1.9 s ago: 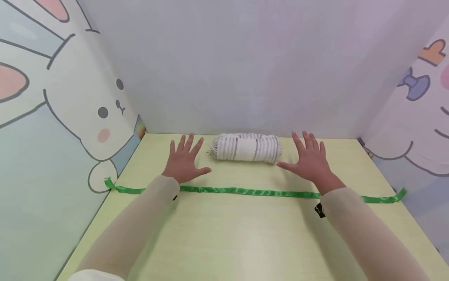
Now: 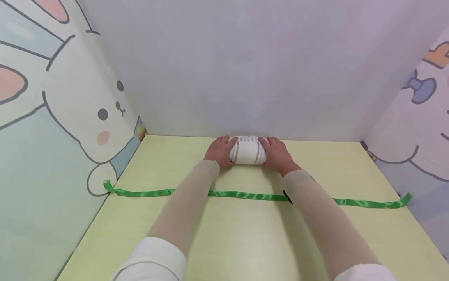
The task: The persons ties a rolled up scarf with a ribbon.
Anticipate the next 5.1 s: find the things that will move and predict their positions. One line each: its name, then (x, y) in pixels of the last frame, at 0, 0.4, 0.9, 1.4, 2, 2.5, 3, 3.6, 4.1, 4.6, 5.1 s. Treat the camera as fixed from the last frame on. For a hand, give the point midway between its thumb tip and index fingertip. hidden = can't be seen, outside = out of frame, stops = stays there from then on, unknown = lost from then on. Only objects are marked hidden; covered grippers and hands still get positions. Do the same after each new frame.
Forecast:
rolled white striped scarf: (248, 150) (247, 151) (248, 150) (246, 149) (248, 150) (252, 154) (253, 158) (250, 161) (248, 174) (239, 179) (242, 183)
left hand: (235, 150) (234, 151) (233, 149) (230, 146) (231, 147) (230, 150) (228, 152) (221, 153) (218, 163) (217, 163) (223, 164)
right hand: (263, 151) (262, 152) (264, 152) (263, 151) (268, 155) (274, 162) (276, 167) (278, 180) (278, 189) (262, 204) (256, 212)

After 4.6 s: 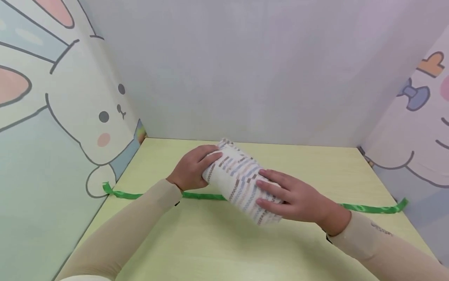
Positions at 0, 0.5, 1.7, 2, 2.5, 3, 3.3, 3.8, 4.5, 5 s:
rolled white striped scarf: (240, 181) (243, 186) (244, 194) (248, 196) stops
left hand: (218, 166) (223, 167) (240, 169) (244, 171) (245, 172) (244, 172) (242, 170) (231, 168) (228, 184) (229, 191)
right hand: (263, 206) (256, 214) (245, 225) (247, 226) (246, 228) (246, 230) (248, 218) (258, 186) (268, 186) (267, 196)

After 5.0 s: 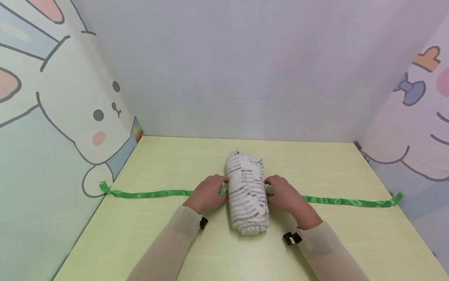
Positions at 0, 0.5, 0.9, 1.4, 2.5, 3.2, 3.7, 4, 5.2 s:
green satin ribbon: (224, 192) (223, 193) (223, 194) (223, 194) (223, 184) (224, 177) (225, 174) (225, 177) (228, 170)
left hand: (228, 188) (221, 196) (219, 200) (218, 200) (219, 184) (222, 178) (222, 172) (218, 179) (236, 175)
right hand: (265, 193) (269, 199) (269, 197) (273, 197) (275, 183) (271, 175) (272, 173) (277, 181) (264, 173)

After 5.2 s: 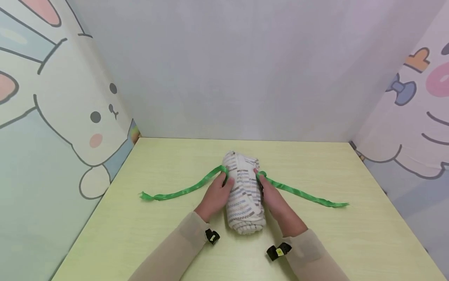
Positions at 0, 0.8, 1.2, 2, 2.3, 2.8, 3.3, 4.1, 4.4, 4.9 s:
green satin ribbon: (222, 169) (221, 180) (223, 179) (265, 168) (268, 166) (262, 166) (250, 167) (244, 161) (244, 160) (242, 172)
left hand: (231, 175) (219, 169) (220, 169) (226, 158) (229, 162) (232, 161) (242, 161) (246, 161) (242, 161) (229, 161)
right hand: (259, 173) (265, 171) (271, 166) (265, 165) (267, 162) (260, 165) (248, 170) (243, 168) (248, 167) (258, 162)

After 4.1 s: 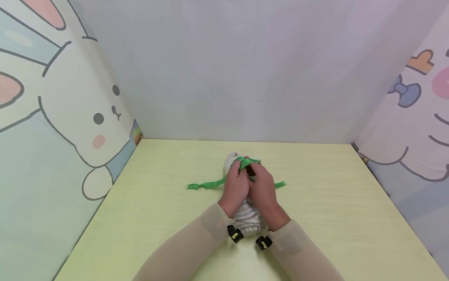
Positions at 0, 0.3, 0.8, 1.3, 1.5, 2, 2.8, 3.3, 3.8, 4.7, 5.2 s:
green satin ribbon: (246, 162) (246, 162) (244, 174) (241, 174) (241, 174) (242, 176) stops
left hand: (248, 163) (244, 163) (231, 162) (214, 153) (206, 149) (185, 151) (156, 160) (158, 171) (154, 177) (216, 176) (230, 186)
right hand: (245, 170) (250, 168) (260, 164) (272, 156) (280, 151) (297, 152) (325, 160) (329, 169) (334, 174) (266, 174) (255, 176)

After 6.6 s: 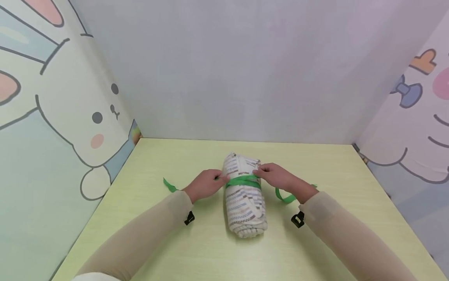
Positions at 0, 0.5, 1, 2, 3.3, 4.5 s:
left hand: (224, 184) (214, 191) (197, 186) (165, 185) (156, 193) (160, 187)
right hand: (260, 178) (263, 183) (272, 180) (300, 179) (313, 188) (299, 185)

